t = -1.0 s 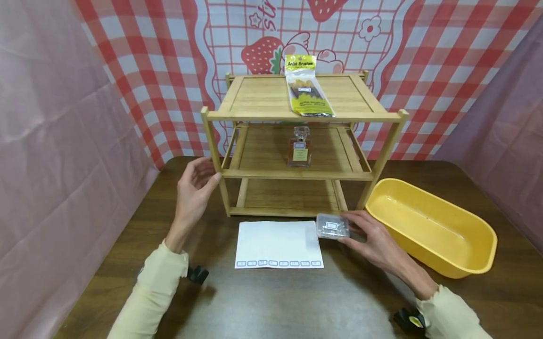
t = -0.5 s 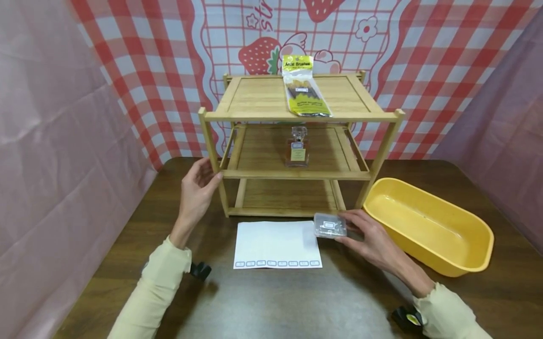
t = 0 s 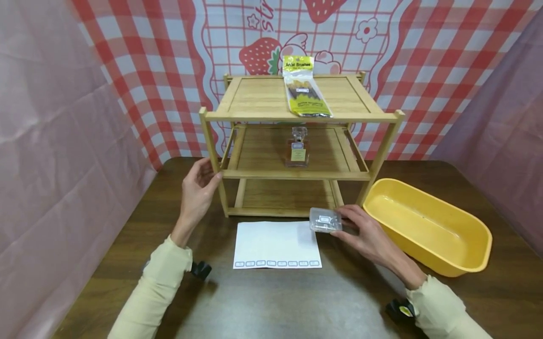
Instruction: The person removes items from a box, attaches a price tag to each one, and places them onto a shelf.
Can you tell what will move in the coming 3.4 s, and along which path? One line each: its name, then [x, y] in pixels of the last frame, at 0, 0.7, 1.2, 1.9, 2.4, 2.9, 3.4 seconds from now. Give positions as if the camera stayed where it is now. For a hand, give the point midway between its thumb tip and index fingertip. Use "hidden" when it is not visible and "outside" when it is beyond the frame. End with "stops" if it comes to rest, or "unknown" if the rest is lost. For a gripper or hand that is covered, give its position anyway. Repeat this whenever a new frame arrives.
small clear plastic box of pins: [325, 220] [314, 209] [307, 204] [301, 201] [298, 199] [296, 197] [293, 197]
right hand: [338, 222] [326, 210] [320, 205] [314, 200] [310, 197] [308, 196] [305, 195]

